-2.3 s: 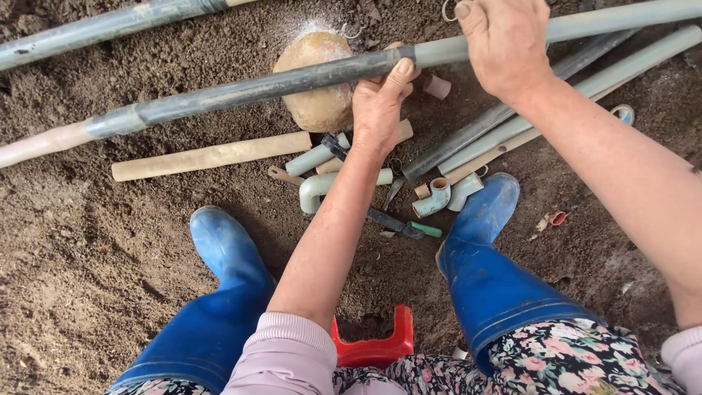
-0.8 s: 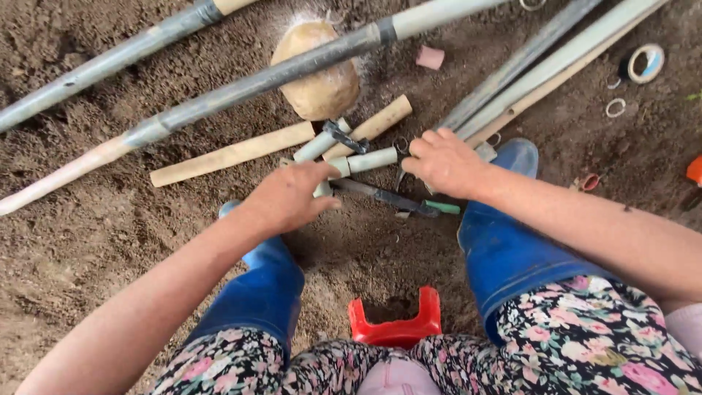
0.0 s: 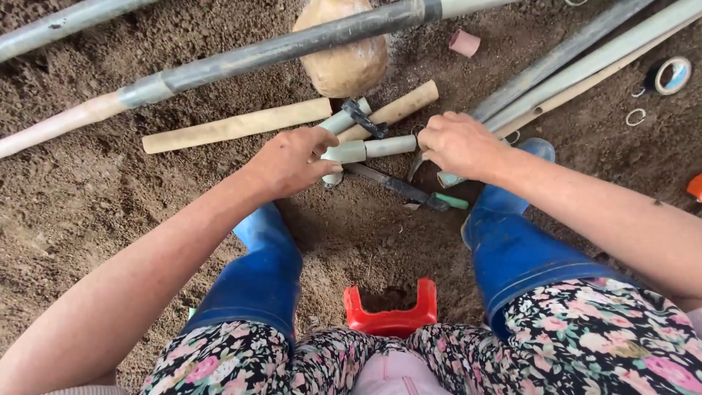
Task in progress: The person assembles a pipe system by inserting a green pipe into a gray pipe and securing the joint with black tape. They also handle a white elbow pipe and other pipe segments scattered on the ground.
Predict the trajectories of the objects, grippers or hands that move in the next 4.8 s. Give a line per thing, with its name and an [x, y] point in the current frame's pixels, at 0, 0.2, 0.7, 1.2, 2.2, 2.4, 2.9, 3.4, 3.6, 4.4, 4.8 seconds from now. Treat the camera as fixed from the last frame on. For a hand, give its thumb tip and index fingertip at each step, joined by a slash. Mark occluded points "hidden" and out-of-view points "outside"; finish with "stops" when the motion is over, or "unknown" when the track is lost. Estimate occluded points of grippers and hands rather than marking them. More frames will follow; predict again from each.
black tape strip: [415, 167] [411, 163] [403, 153] [395, 144] [400, 103] [402, 102] [410, 90] [424, 79] [432, 63] [442, 57] [440, 59]
left hand: [339, 167]/[333, 145] [339, 169]/[333, 145] [363, 357]/[390, 340] [393, 167]/[395, 141] [379, 133]/[379, 124] [377, 134]/[380, 135] [384, 129]/[392, 133] [389, 121]/[394, 119] [407, 120]/[378, 90] [402, 98]/[385, 81] [389, 89]/[387, 76]
right hand: [422, 156]/[425, 153] [417, 163]/[422, 163] [420, 159]/[423, 168] [414, 147]/[409, 150] [407, 93]/[407, 94] [419, 81]/[422, 87] [437, 61]/[442, 70] [411, 79]/[407, 97] [419, 60]/[417, 81] [417, 59]/[408, 67] [413, 64]/[404, 71]

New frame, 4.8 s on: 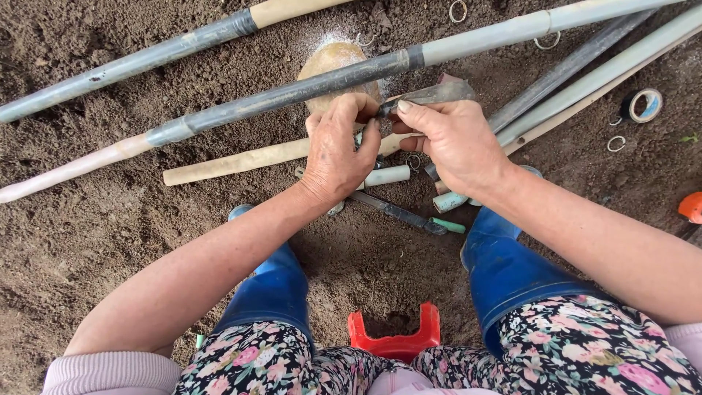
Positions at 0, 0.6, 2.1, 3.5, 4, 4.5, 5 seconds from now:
black tape strip: [420, 97] [402, 93] [388, 122] [391, 96] [397, 100] [413, 110] [398, 103]
left hand: [378, 123]/[375, 112] [379, 126]/[388, 115] [380, 140]/[388, 136] [391, 140]/[388, 135] [392, 143]/[390, 140] [390, 147]/[390, 145] [389, 138]/[387, 136]
right hand: [395, 102]/[389, 107] [398, 115]/[397, 107] [396, 124]/[396, 128] [394, 129]/[399, 111] [404, 135]/[401, 110] [407, 138]/[399, 113] [403, 137]/[407, 115]

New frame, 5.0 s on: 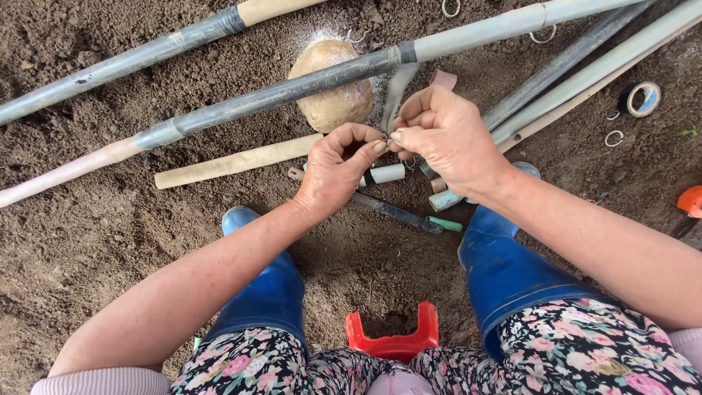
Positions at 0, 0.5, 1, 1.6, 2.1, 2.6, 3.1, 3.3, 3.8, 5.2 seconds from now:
black tape strip: [393, 103] [381, 97] [388, 96] [381, 98] [387, 99] [393, 102] [405, 106] [410, 105] [395, 111] outside
left hand: [384, 140]/[382, 137] [387, 138]/[384, 131] [394, 143]/[392, 138] [389, 142]/[389, 136] [390, 148]/[390, 144] [387, 150]/[386, 145] [387, 150]/[389, 148] [385, 149]/[385, 146] [385, 151]/[385, 147] [473, 69]/[474, 70]
right hand: [398, 138]/[402, 115] [395, 134]/[406, 114] [405, 140]/[408, 122] [397, 139]/[404, 120] [401, 145]/[401, 128] [404, 142]/[403, 123] [404, 140]/[400, 123] [406, 138]/[403, 120] [394, 144]/[385, 134] outside

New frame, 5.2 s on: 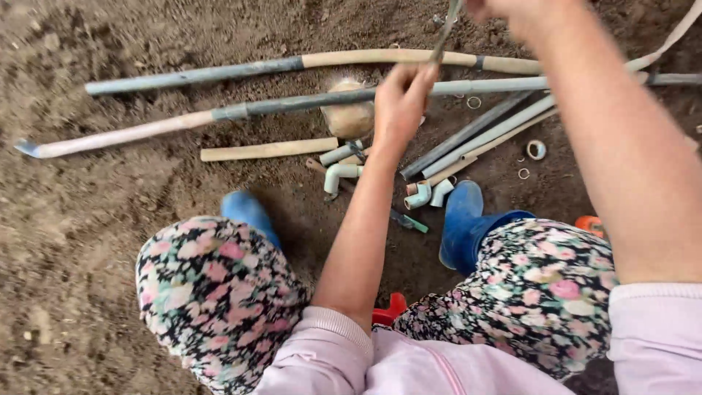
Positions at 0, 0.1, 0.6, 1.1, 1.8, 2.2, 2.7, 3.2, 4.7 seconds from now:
long joined gray and pale green pipe: [367, 95] [367, 95] [367, 95] [367, 95] [367, 95] [369, 113] [366, 130] [365, 132] [355, 123]
black tape strip: [445, 33] [427, 78] [400, 57] [391, 82] [388, 107] [393, 113] [396, 120] [393, 121] [398, 110]
left hand: [432, 71]/[434, 78] [409, 109]/[410, 115] [389, 92]/[389, 99] [376, 119]/[376, 120] [390, 115]/[392, 115] [388, 128]/[391, 134] [387, 125]/[389, 125] [387, 127]/[393, 128] [385, 95]/[393, 98]
right hand: [457, 13]/[461, 26] [443, 39]/[443, 53] [412, 18]/[412, 26] [406, 44]/[402, 50] [388, 105]/[387, 97] [403, 119]/[397, 98] [396, 129]/[391, 111] [395, 129]/[383, 110] [402, 126]/[393, 114]

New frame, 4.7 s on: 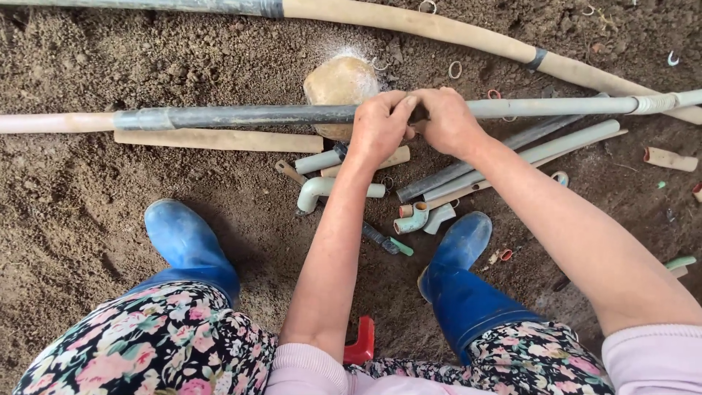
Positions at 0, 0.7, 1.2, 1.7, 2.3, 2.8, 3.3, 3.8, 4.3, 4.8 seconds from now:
long joined gray and pale green pipe: [356, 113] [356, 120] [363, 117] [363, 131] [361, 137] [367, 123] [366, 118] [365, 114] stops
black tape strip: [419, 113] [412, 116] [407, 99] [410, 113] [415, 125] [420, 126] [419, 122] [419, 113] [417, 109] [411, 112]
left hand: [413, 99]/[421, 101] [402, 99]/[406, 92] [404, 135]/[409, 146] [404, 122]/[398, 93] [412, 121]/[407, 103] [422, 141]/[421, 144] [425, 144]/[420, 155] [421, 121]/[421, 129] [430, 119]/[426, 137] [417, 128]/[405, 120]
right hand: [415, 127]/[408, 111] [404, 130]/[408, 113] [405, 126]/[410, 114] [413, 140]/[412, 126] [409, 145]/[409, 128] [427, 138]/[410, 105] [423, 133]/[411, 108] [423, 125]/[411, 104] [413, 121]/[406, 108] [412, 107]/[408, 110]

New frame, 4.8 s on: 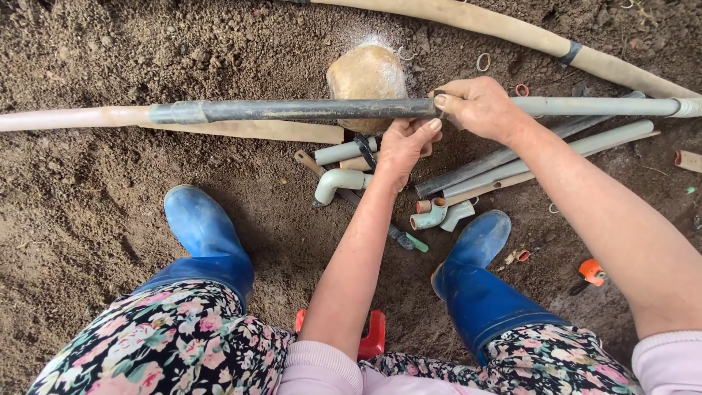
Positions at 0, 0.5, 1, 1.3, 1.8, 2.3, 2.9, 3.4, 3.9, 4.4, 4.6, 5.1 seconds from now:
long joined gray and pale green pipe: [386, 108] [387, 116] [386, 121] [385, 122] [390, 125] [405, 117] [437, 122] [426, 116] [425, 111] [420, 113] [417, 112] [414, 114]
black tape strip: [435, 104] [438, 115] [437, 118] [438, 119] [441, 120] [466, 114] [490, 127] [484, 120] [482, 116] [472, 111] [470, 116] [466, 121]
left hand: [441, 122]/[428, 113] [437, 124]/[433, 118] [435, 124]/[426, 114] [440, 125]/[430, 115] [441, 117]/[436, 131] [468, 130]/[463, 115] [484, 138]/[478, 120] [473, 123]/[468, 109] [467, 114]/[466, 110] [460, 116]/[458, 108] [461, 116]/[461, 110] [463, 119]/[462, 126]
right hand: [437, 99]/[431, 102] [432, 105]/[436, 99] [443, 141]/[428, 114] [437, 136]/[431, 119] [447, 144]/[455, 114] [629, 132]/[610, 128] [543, 146]/[576, 110] [495, 123]/[491, 123] [498, 116]/[494, 114] [482, 110]/[489, 100] [483, 113]/[478, 107] [464, 137]/[462, 123]

